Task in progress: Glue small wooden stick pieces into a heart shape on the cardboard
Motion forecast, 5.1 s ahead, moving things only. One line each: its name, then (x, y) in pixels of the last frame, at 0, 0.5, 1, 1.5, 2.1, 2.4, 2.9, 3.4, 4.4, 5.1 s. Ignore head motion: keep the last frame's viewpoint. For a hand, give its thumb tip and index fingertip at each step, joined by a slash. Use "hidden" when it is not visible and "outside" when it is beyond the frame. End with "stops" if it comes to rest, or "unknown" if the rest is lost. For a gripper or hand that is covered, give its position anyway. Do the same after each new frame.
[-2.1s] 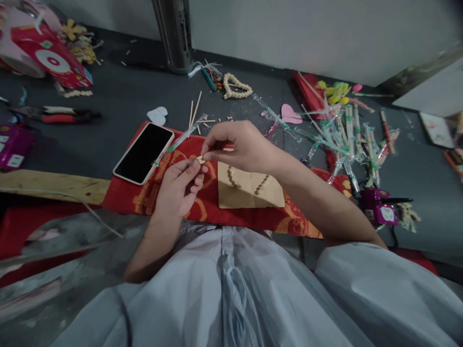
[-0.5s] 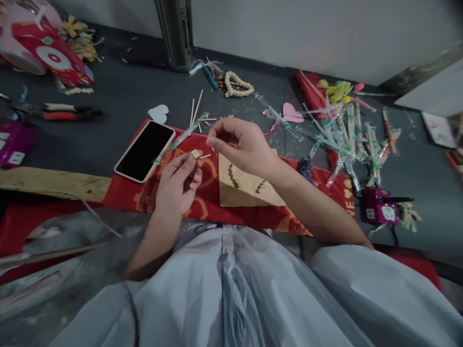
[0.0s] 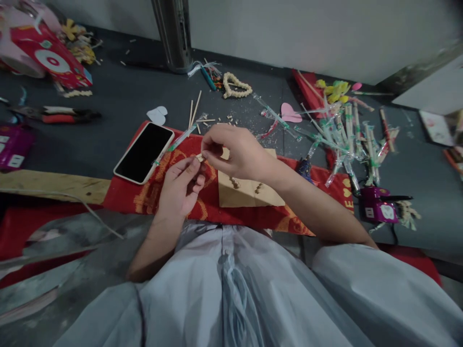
blue hot glue gun: (304, 169) (304, 169) (304, 169) (304, 169) (304, 169) (304, 169) (304, 169) (304, 169) (328, 175) (382, 190)
small cluster of glued wooden pieces: (200, 157) (191, 158) (196, 161) (205, 162) (209, 164) (211, 164) (219, 166) (245, 167) (251, 165) (265, 164)
left hand: (205, 156)/(197, 163) (194, 154)/(192, 160) (201, 159)/(196, 165) (210, 160)/(205, 166) (214, 163)/(208, 167) (216, 163)/(209, 168) (224, 167)/(216, 170) (254, 168)/(239, 173) (258, 167)/(244, 170) (267, 167)/(259, 170)
right hand: (207, 153)/(205, 158) (228, 123)/(229, 127) (257, 125)/(257, 124) (276, 131)/(277, 131) (284, 125)/(289, 126) (293, 123)/(298, 125) (306, 136)/(306, 135) (307, 187)/(314, 184) (313, 188)/(314, 184) (333, 205)/(307, 207)

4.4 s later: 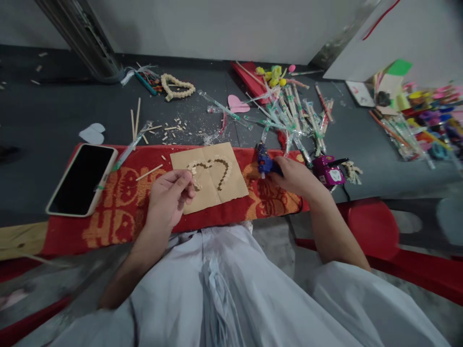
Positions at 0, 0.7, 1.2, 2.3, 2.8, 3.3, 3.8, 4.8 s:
blue hot glue gun: (265, 162) (271, 175) (259, 179) (261, 178) (278, 163) (260, 172) stops
small cluster of glued wooden pieces: (192, 171) (208, 165) (206, 171) (207, 172) (201, 171) (195, 172) (170, 178) (170, 171)
left hand: (199, 171)/(188, 177) (210, 168)/(205, 172) (213, 171)/(203, 179) (213, 177)/(203, 180) (208, 171)/(200, 178) (202, 174)/(193, 180) (176, 180)/(169, 185) (175, 171)/(168, 178)
right hand: (270, 173)/(271, 169) (268, 191)/(256, 196) (255, 194)/(251, 204) (261, 193)/(258, 201) (269, 176)/(272, 177) (262, 157)/(262, 153) (206, 130)/(204, 132) (193, 138)/(194, 136)

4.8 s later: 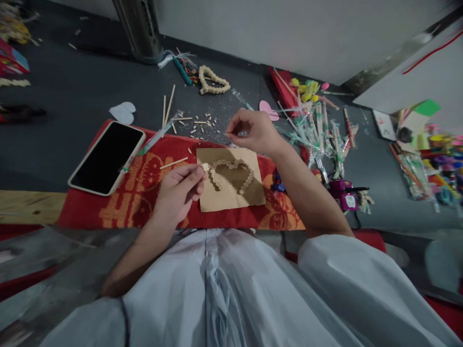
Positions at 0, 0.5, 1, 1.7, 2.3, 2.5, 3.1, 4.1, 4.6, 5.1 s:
small cluster of glued wooden pieces: (205, 167) (210, 164) (206, 165) (203, 165) (206, 168) (208, 169) (212, 179) (215, 181) stops
tiny cut wooden stick piece: (226, 134) (215, 154) (211, 161) hidden hidden hidden hidden hidden hidden hidden
left hand: (211, 168)/(202, 173) (209, 166)/(208, 162) (203, 169)/(202, 164) (203, 168)/(199, 165) (207, 168)/(202, 170) (209, 171)/(204, 171) (215, 178)/(208, 179) (217, 182)/(208, 178) (217, 183)/(207, 181) (223, 188)/(214, 178)
right hand: (227, 136)/(229, 134) (222, 156)/(217, 152) (218, 157)/(211, 155) (219, 159)/(212, 163) (216, 165)/(208, 168) (214, 164)/(211, 168) (213, 179)/(207, 168) (216, 186)/(211, 177) (215, 192)/(211, 181) (221, 192)/(212, 179)

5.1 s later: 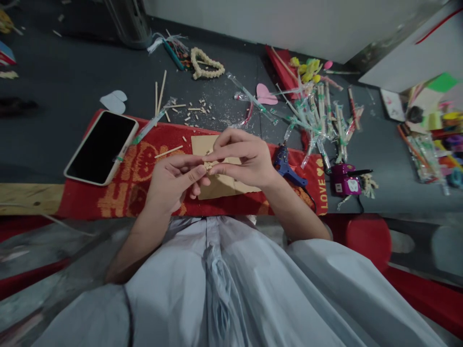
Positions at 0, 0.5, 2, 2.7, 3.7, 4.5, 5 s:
small cluster of glued wooden pieces: (208, 166) (208, 165) (203, 164) (193, 149) (169, 146) (130, 148) (163, 154)
left hand: (212, 167)/(205, 162) (214, 166)/(204, 164) (201, 171)/(196, 158) (192, 144)/(191, 154) (167, 144)/(173, 149) (137, 151)/(138, 152) (172, 158)/(163, 159)
right hand: (211, 173)/(203, 162) (211, 172)/(200, 158) (200, 172)/(219, 154) (199, 150)/(205, 150) (241, 99)/(234, 98) (257, 116)/(256, 112) (260, 120)/(263, 121)

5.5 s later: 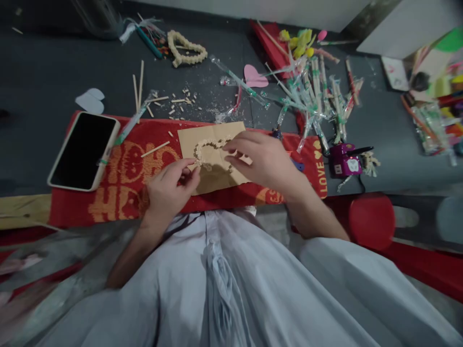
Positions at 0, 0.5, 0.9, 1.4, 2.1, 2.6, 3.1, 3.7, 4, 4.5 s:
small cluster of glued wooden pieces: (194, 164) (217, 187) (220, 188) (217, 176) (214, 171) stops
left hand: (195, 170)/(194, 164) (215, 191)/(215, 189) (213, 190)/(218, 185) (199, 177)/(206, 171) stops
right hand: (227, 155)/(222, 153) (220, 190)/(216, 189) (225, 189)/(219, 188) (223, 178)/(217, 178) (219, 174)/(216, 173) (219, 171)/(215, 171) (219, 169)/(215, 171) (218, 172)/(214, 171) stops

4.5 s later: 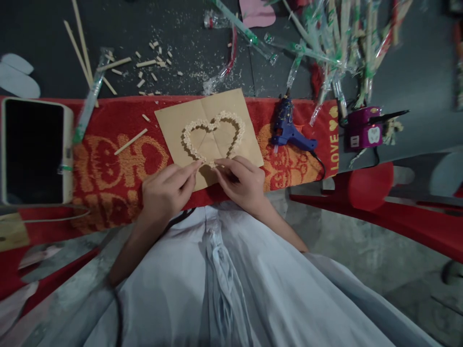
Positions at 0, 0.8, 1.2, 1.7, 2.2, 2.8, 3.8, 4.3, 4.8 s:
blue hot glue gun: (287, 129) (287, 129) (287, 129) (290, 127) (387, 98) (343, 180) (328, 181) (320, 179) (315, 179)
small cluster of glued wooden pieces: (211, 164) (236, 175) (244, 167) (257, 182) (253, 178) (232, 161) (231, 162) (226, 161) (226, 163)
left hand: (194, 172)/(201, 163) (232, 177)/(235, 174) (250, 167)/(237, 166) (267, 188)/(248, 181) (258, 183)/(245, 178) (227, 168)/(229, 160) (231, 167)/(227, 161) (224, 169)/(224, 159) (223, 171)/(222, 159)
right hand: (215, 168)/(212, 164) (291, 151)/(286, 143) (292, 145)/(300, 132) (286, 141)/(292, 121) (353, 114)/(330, 118) (327, 188)/(293, 191) (315, 190)/(283, 191) (311, 188)/(289, 198) (310, 189)/(288, 200)

